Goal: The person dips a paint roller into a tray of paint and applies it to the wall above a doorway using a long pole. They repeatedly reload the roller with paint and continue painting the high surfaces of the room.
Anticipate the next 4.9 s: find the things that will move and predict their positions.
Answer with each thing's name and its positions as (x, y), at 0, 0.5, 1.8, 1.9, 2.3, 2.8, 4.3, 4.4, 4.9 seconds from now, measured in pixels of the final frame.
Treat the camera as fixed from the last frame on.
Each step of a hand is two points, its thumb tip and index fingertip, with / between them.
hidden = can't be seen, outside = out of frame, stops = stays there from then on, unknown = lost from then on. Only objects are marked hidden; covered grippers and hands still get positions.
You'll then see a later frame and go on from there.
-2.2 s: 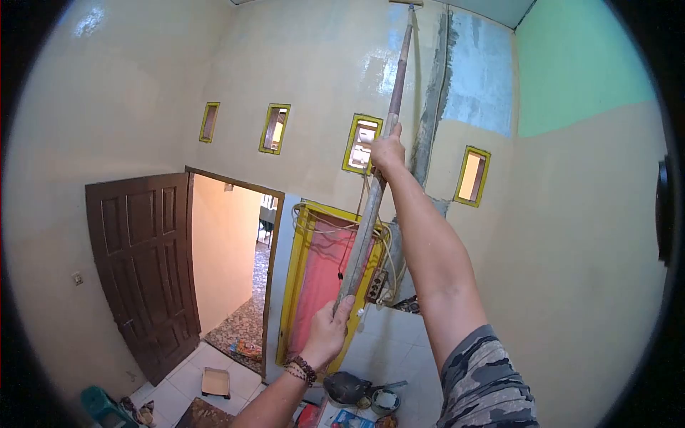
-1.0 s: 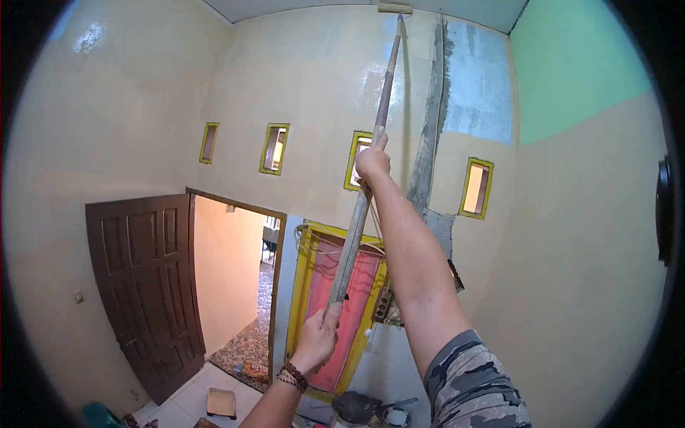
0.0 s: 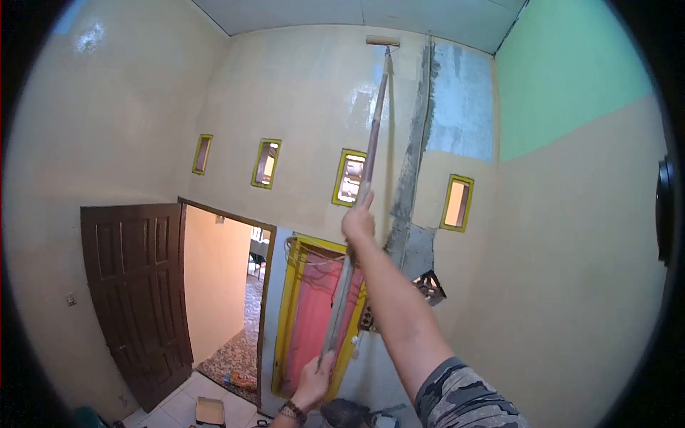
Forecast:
paint roller on long pole: (366, 180) hidden (374, 250) (364, 292) (338, 206) (353, 144) (374, 147) stops

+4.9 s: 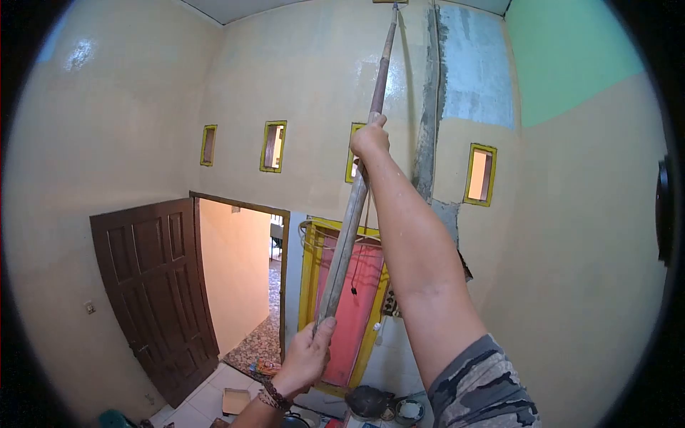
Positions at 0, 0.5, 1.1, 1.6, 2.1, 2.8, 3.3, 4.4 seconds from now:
paint roller on long pole: (376, 109) (383, 160) (377, 156) (370, 120) (368, 115) (376, 125) (377, 123) (419, 167)
left hand: (330, 317)/(331, 338) (345, 367)/(345, 378) (327, 376)/(325, 380) (330, 320)/(330, 331) (328, 298)/(329, 316) (342, 305)/(342, 323) (341, 313)/(344, 329) (374, 386)/(366, 393)
right hand: (367, 139)/(389, 115) (372, 192)/(394, 169) (362, 179)/(388, 163) (359, 138)/(380, 126) (361, 134)/(380, 120) (371, 144)/(386, 128) (364, 144)/(382, 135) (406, 186)/(423, 175)

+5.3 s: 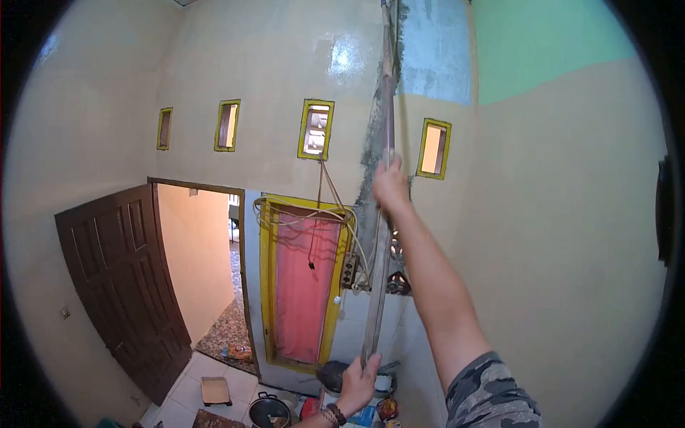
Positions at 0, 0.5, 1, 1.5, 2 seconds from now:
paint roller on long pole: (389, 148) (371, 205) (332, 261) (320, 355) (326, 342)
left hand: (377, 355)/(374, 362) (346, 390)/(344, 395) outside outside outside
right hand: (383, 164)/(398, 156) (362, 224)/(378, 216) (316, 284)/(335, 273) (300, 392)/(320, 379) (325, 260)/(352, 245)

